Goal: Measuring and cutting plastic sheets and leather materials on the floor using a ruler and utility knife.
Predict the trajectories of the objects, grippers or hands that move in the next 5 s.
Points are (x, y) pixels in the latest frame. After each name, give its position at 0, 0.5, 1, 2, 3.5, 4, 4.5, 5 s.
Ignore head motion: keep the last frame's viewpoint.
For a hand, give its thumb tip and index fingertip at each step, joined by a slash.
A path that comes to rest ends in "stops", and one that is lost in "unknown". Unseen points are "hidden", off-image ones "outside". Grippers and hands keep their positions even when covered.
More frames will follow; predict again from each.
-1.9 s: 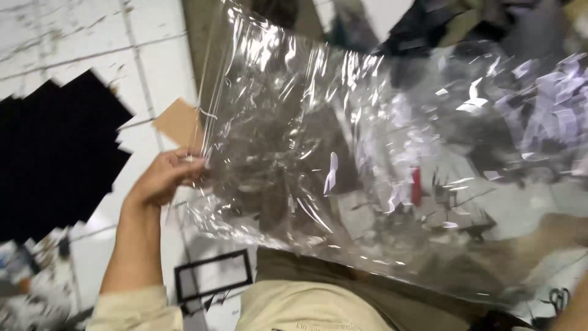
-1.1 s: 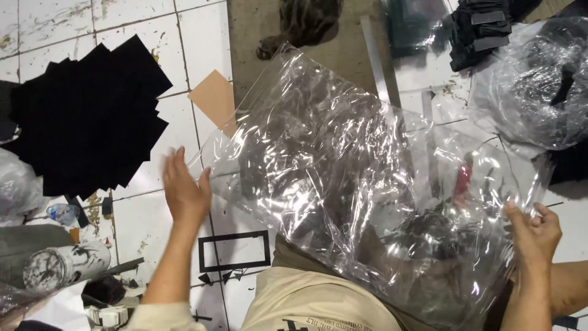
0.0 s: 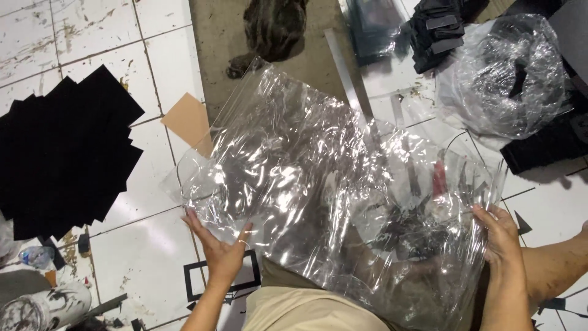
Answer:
clear plastic sheet: (340, 198) (344, 193) (342, 176) (330, 173) (287, 148) (283, 145) (277, 139) (274, 117)
left hand: (252, 228)/(193, 212) (246, 205)/(226, 178) (236, 153)/(226, 136) (246, 153)/(239, 147) (222, 161)/(220, 157) (218, 157)/(215, 153) (216, 153)/(213, 149) (215, 134)/(205, 131)
right hand: (478, 209)/(481, 204) (478, 224)/(486, 217) (469, 219)/(479, 213) (440, 206)/(450, 201) (340, 200)/(350, 179) (326, 192)/(336, 171) (322, 182)/(332, 161) (321, 160)/(329, 151)

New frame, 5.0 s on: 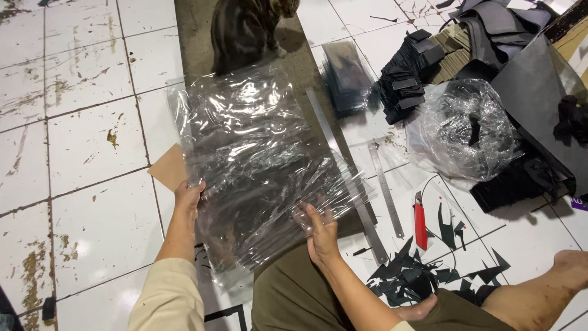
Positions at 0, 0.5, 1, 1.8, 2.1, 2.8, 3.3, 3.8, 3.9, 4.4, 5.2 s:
clear plastic sheet: (262, 165) (261, 146) (266, 145) (267, 141) (269, 136) (265, 135) (268, 140) (264, 130) (265, 130) (261, 129) (266, 131)
left hand: (202, 182)/(193, 179) (209, 164)/(194, 162) (226, 200)/(206, 203) (233, 196)/(209, 195) (232, 198)/(209, 197) (230, 213)/(206, 212) (233, 237)/(213, 233) (270, 200)/(251, 179) (284, 186)/(265, 165) (294, 187)/(268, 159) (295, 187)/(269, 160)
right hand: (309, 206)/(316, 198) (333, 187)/(333, 187) (346, 174)/(358, 164) (348, 206)/(359, 185) (329, 199)/(336, 186) (319, 210)/(323, 186) (329, 204)/(340, 185) (341, 192)/(348, 185) (341, 190)/(347, 184) (344, 183)/(346, 180) (350, 190)/(346, 197)

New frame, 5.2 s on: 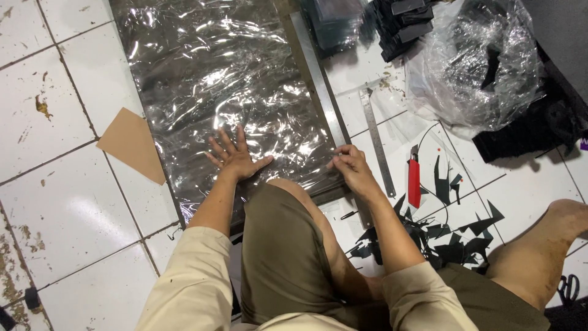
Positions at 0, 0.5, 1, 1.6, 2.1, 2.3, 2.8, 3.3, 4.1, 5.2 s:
clear plastic sheet: (225, 92) (226, 90) (226, 90) (225, 89) (225, 88) (226, 88) (230, 89) (230, 94) (230, 105) (234, 102)
long steel ruler: (329, 115) (329, 115) (329, 115) (329, 115) (329, 115) (329, 115) (329, 115) (333, 127) (341, 152) (288, 121)
left hand: (270, 157)/(237, 125) (278, 167)/(238, 125) (276, 169)/(238, 125) (276, 168)/(237, 126) (276, 167)/(238, 125) (276, 168)/(239, 126) (277, 167)/(240, 125) (278, 169)/(239, 125) (220, 201)/(186, 188) (220, 248)/(195, 229)
right hand: (333, 161)/(328, 169) (340, 149)/(336, 145) (336, 161)/(339, 138) (335, 159)/(334, 127) (334, 163)/(329, 132) (340, 163)/(328, 131) (332, 159)/(342, 142) (341, 171)/(353, 158) (363, 241)/(377, 215) (317, 212)/(320, 190)

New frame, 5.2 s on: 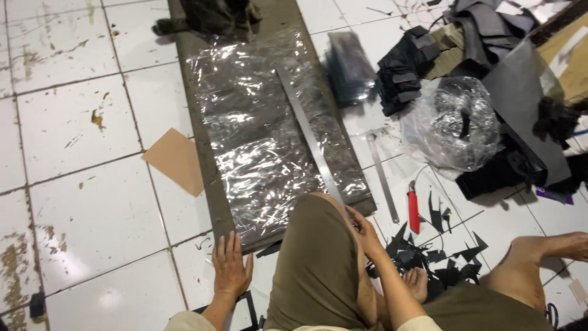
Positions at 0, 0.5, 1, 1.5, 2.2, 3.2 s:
short steel ruler: (383, 178) (383, 178) (383, 178) (383, 178) (379, 162) (294, 164)
right hand: (345, 225)/(346, 207) (347, 218)/(348, 210) (347, 200)/(350, 197) (385, 158)/(386, 158) (378, 176)/(381, 177) (307, 161)/(295, 140)

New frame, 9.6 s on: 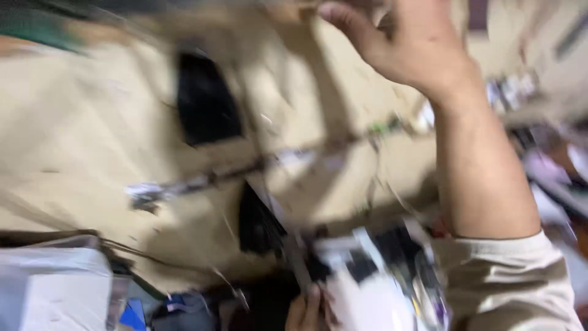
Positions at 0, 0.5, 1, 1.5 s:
short steel ruler: (301, 271) (382, 304) (390, 292) (365, 291)
left hand: (317, 290)/(335, 307) (384, 293)/(399, 309) (391, 283)/(406, 296) (368, 284)/(384, 296)
right hand: (333, 18)/outside (480, 225)/(480, 222) (455, 222)/(455, 222) (425, 234)/(418, 222)

